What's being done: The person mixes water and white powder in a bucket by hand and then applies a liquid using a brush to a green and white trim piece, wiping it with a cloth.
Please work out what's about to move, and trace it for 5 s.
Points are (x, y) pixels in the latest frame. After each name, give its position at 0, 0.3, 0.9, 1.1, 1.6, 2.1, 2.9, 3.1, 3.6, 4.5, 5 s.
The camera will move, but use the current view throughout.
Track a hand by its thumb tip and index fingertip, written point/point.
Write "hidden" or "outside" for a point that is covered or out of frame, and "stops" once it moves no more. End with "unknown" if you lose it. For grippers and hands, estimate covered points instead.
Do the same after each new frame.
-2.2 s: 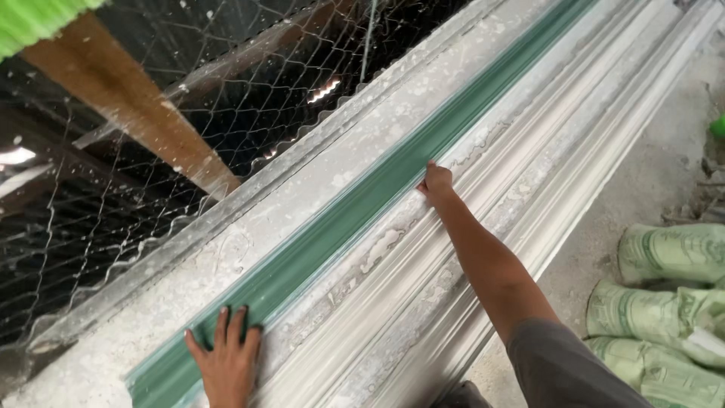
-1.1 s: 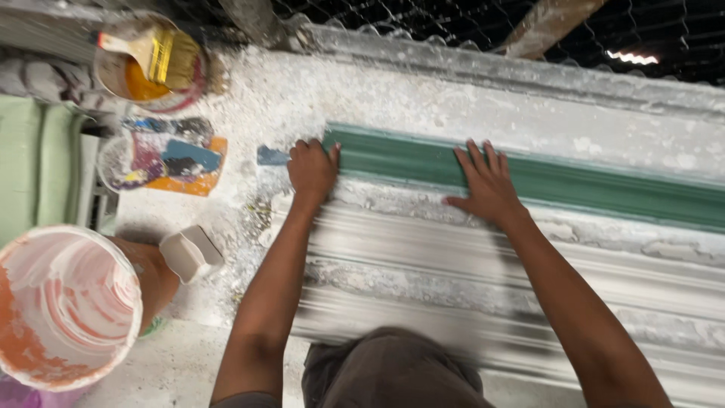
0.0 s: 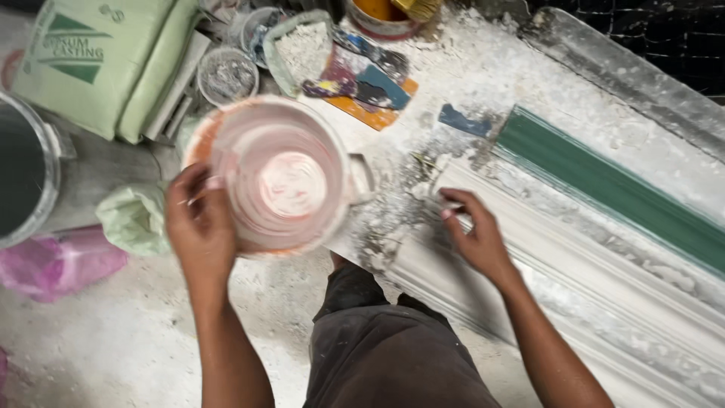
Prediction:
orange bucket coated with white plaster: (272, 177) (278, 181) (508, 322) outside outside outside outside outside outside outside outside
left hand: (224, 182)/(211, 162) (202, 191)/(198, 191) (443, 301)/(437, 300) outside outside outside outside outside outside outside outside
right hand: (440, 212)/(441, 188) (351, 202)/(349, 182) outside outside outside outside outside outside outside outside outside

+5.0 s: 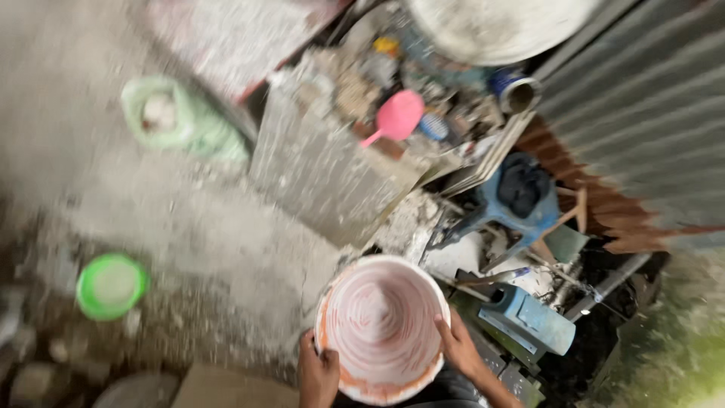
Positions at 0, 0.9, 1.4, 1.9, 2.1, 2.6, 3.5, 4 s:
orange bucket coated with white plaster: (383, 329) (321, 269) (343, 268) stops
pink plastic water dipper: (399, 116) (399, 116) (399, 116) (400, 110) (401, 120) (407, 250) (411, 237) (415, 237)
dark water tap handle: hidden hidden (435, 250) (450, 241) stops
left hand: (324, 350)/(314, 332) (307, 295)/(297, 291) (342, 230)/(329, 218) (379, 140)/(377, 127) (376, 145)/(378, 131) (392, 255)/(389, 255) (404, 248)/(401, 252) (408, 249)/(405, 255)
right hand: (438, 314)/(437, 298) (341, 260)/(343, 245) (407, 265)/(399, 256) (450, 246)/(446, 236) (448, 246)/(444, 236) (436, 245)/(439, 234) (438, 233)/(447, 235) (439, 233)/(447, 235)

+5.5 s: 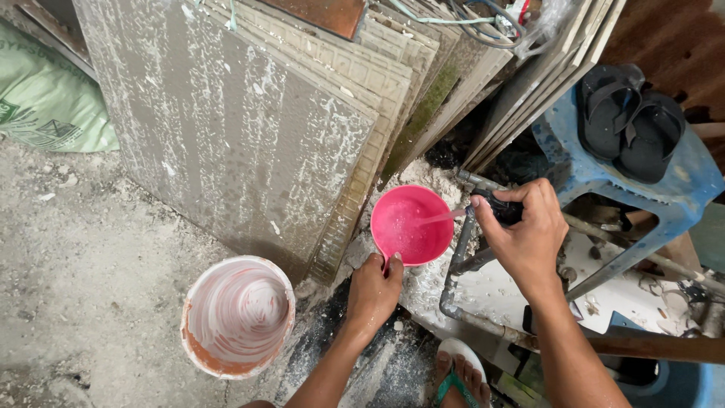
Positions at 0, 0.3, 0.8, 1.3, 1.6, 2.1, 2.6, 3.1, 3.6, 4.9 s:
dark water tap handle: (501, 209) (493, 207) (488, 203) (489, 202) (489, 202) (489, 203) (489, 203) (489, 205) (490, 209) (485, 216)
left hand: (400, 260)/(396, 278) (400, 260)/(397, 277) (400, 261)/(396, 280) (403, 262)/(400, 282) (403, 261)/(400, 281) (402, 261)/(398, 282) (399, 262)/(396, 282) (400, 263)/(397, 284) (398, 262)/(395, 282) (390, 270)/(387, 292)
right hand: (477, 199)/(501, 201) (506, 191)/(506, 200) (519, 195)/(491, 187) (522, 197)/(489, 189) (518, 197)/(488, 189) (521, 196)/(489, 189) (521, 197)/(489, 191) (518, 197)/(490, 194) (517, 200)/(488, 198) (519, 217)/(503, 240)

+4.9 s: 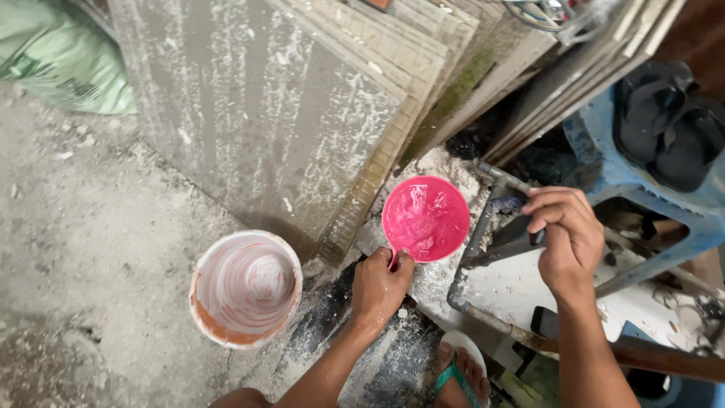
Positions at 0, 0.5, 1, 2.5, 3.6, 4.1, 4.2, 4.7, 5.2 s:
orange bucket coated with white plaster: (246, 289) (246, 289) (253, 280) (263, 280) (247, 290) (247, 290) (247, 290) (247, 290) (262, 284)
pink plastic water dipper: (426, 219) (320, 260) (189, 316) (159, 312) (407, 236) (455, 211) (448, 210) (264, 255) (175, 311)
dark water tap handle: (515, 204) (515, 204) (515, 204) (515, 204) (515, 204) (530, 211) (535, 209) (505, 202) hidden
left hand: (403, 256)/(397, 277) (307, 305)/(300, 324) (197, 357)/(200, 371) (185, 358)/(184, 363) (383, 295)/(382, 271) (436, 269)/(430, 249) (429, 267)/(424, 247) (264, 321)/(261, 295) (214, 369)/(204, 349)
right hand: (547, 213)/(527, 235) (415, 283)/(410, 300) (294, 285)/(309, 270) (303, 279)/(313, 260) (544, 234)/(551, 195) (519, 221)/(534, 200) (540, 227)/(533, 218) (355, 284)/(345, 291) (292, 298)/(308, 282)

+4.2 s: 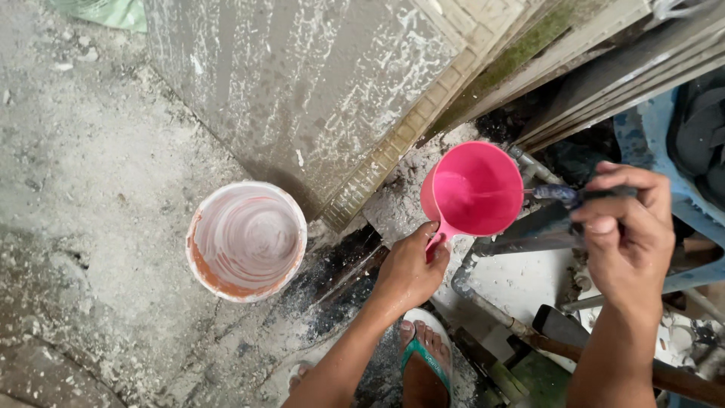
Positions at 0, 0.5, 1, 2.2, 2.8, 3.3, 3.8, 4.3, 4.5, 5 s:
orange bucket coated with white plaster: (247, 240) (247, 240) (260, 236) (295, 274) hidden hidden hidden hidden hidden hidden
pink plastic water dipper: (473, 189) (270, 203) (168, 248) outside outside outside hidden hidden hidden hidden
dark water tap handle: (583, 199) (549, 187) hidden hidden hidden hidden hidden hidden hidden hidden
left hand: (444, 245)/(440, 225) (260, 273)/(261, 245) (201, 312)/(193, 291) outside unknown
right hand: (583, 221)/(573, 210) (362, 250)/(349, 256) (289, 256)/(307, 243) (457, 328)/(425, 275) unknown

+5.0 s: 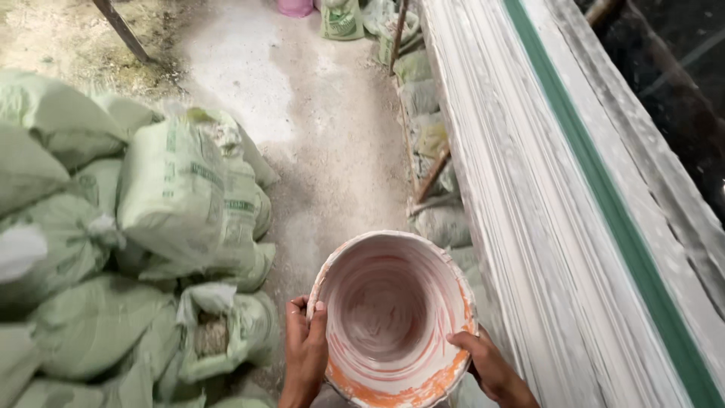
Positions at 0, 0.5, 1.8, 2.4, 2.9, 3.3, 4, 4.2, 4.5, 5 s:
orange bucket coated with white plaster: (392, 320) (356, 104) outside outside (349, 54) (349, 32) stops
left hand: (316, 303)/(315, 300) (306, 104)/(305, 111) outside outside (334, 42)/(333, 46) (332, 31)/(331, 38) (325, 1)/(328, 3) stops
right hand: (450, 335)/(444, 322) (396, 109)/(389, 112) outside (333, 2)/(335, 11) (362, 71)/(362, 73) (363, 32)/(372, 42) (346, 22)/(350, 23) (349, 29)/(353, 33) (352, 29)/(356, 34) (345, 45)/(348, 51)

